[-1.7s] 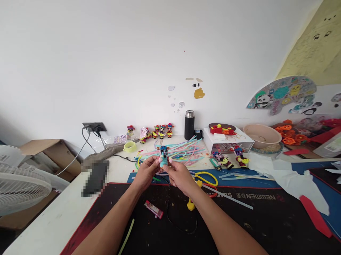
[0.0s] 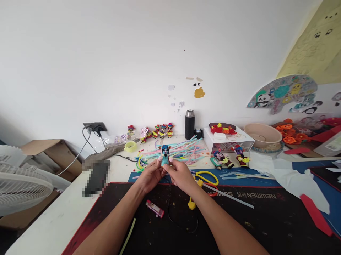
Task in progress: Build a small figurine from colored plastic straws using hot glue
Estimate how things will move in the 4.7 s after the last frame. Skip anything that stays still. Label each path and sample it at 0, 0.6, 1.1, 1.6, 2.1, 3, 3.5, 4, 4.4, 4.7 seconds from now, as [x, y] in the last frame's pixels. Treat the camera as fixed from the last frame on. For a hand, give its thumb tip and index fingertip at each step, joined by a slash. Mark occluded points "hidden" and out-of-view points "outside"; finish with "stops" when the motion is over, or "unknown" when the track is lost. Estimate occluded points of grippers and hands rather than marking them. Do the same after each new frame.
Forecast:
right hand: [162, 163]/[165, 169] [163, 166]/[164, 166] [166, 160]/[166, 161] stops

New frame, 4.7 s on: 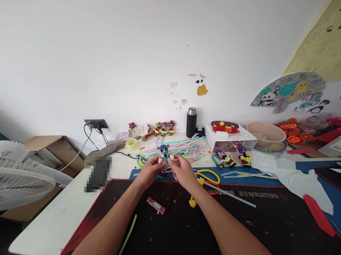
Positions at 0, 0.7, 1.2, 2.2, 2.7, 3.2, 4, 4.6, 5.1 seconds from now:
left hand: [167, 162]/[163, 161] [166, 162]/[163, 160] [166, 162]/[162, 160] [163, 160]/[160, 160] [162, 158]/[158, 160] [162, 159]/[159, 160] [163, 161]/[161, 159] [162, 162]/[161, 159] [160, 160]/[157, 159]
right hand: [168, 157]/[168, 161] [167, 156]/[169, 160] [167, 156]/[169, 160] [165, 160]/[167, 161] [166, 159]/[167, 162] [165, 161]/[167, 163] stops

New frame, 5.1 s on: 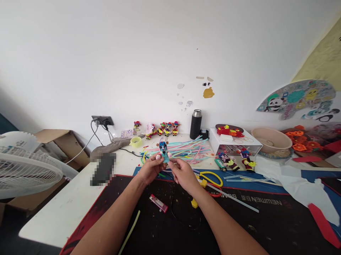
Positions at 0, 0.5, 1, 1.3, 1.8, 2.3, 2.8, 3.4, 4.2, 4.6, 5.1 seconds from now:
blue and teal figurine: [164, 152] [163, 152] [165, 152] [160, 150] [156, 140] [140, 167] [136, 170] stops
pale yellow-green straw: [131, 232] [131, 232] [131, 232] [131, 232] [131, 232] [131, 232] [131, 232] [131, 232] [121, 247] hidden hidden
left hand: [164, 159]/[161, 158] [163, 158]/[160, 157] [165, 159]/[162, 159] [162, 155]/[157, 155] [157, 146]/[154, 148] [142, 173]/[135, 178] [138, 174]/[133, 177] [135, 173]/[128, 164] [134, 226]/[128, 234] [153, 159]/[148, 164] [174, 140]/[177, 138]
right hand: [168, 161]/[167, 163] [168, 161]/[167, 165] [167, 161]/[167, 167] [168, 160]/[168, 166] [172, 157]/[171, 163] [169, 160]/[168, 165] [167, 164]/[166, 169] [166, 166]/[166, 170] [165, 167]/[165, 170] [170, 160]/[168, 164] [173, 156]/[171, 161]

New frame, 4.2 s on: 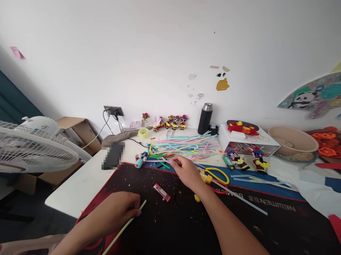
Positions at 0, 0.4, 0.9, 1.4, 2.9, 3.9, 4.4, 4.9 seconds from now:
left hand: [138, 210]/[132, 216] [158, 151]/[153, 155] [181, 133]/[184, 132] [166, 146]/[168, 149] [163, 153]/[161, 161] [180, 148]/[179, 150] [174, 136]/[175, 136] [173, 136]/[176, 135]
right hand: [170, 160]/[170, 163] [175, 153]/[173, 157] [179, 149]/[177, 154] [177, 151]/[176, 156] [185, 145]/[184, 150] [187, 145]/[182, 148] [183, 147]/[180, 151] [181, 149]/[178, 152]

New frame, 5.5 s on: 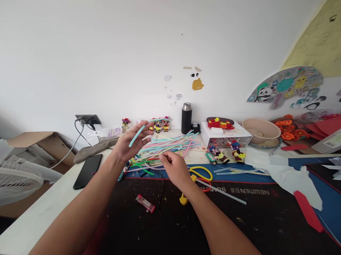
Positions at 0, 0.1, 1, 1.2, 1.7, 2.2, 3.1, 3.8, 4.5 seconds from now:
long light blue fuzzy straw: [145, 126] [146, 133] [167, 158] [166, 158] [162, 157] [171, 156] [175, 152] [172, 154] [170, 154]
short green straw: [148, 171] [148, 171] [148, 171] [148, 171] [148, 171] [148, 171] [146, 172] [139, 157] [124, 156]
left hand: [144, 133]/[147, 123] [148, 139]/[148, 130] [152, 150]/[155, 153] [151, 149]/[154, 151] [149, 147]/[152, 150] [148, 148]/[152, 154] [142, 173]/[142, 173] [136, 163]/[136, 165] [113, 155]/[112, 155]
right hand: [159, 155]/[158, 160] [159, 155]/[157, 160] [162, 150]/[163, 155] [160, 154]/[160, 154] [156, 157]/[156, 157] [159, 152]/[161, 158] [172, 142]/[172, 155] [166, 145]/[167, 157] [163, 148]/[164, 159]

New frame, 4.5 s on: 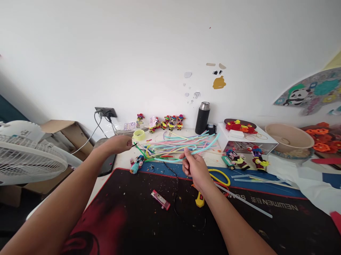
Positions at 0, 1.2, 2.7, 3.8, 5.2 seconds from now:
left hand: [129, 148]/[128, 148] [131, 142]/[131, 142] [183, 167]/[180, 170] [180, 163]/[176, 171] [180, 157]/[180, 165]
right hand: [182, 146]/[182, 158] [175, 152]/[176, 162] [187, 144]/[184, 154] [182, 148]/[182, 157] [181, 148]/[179, 158]

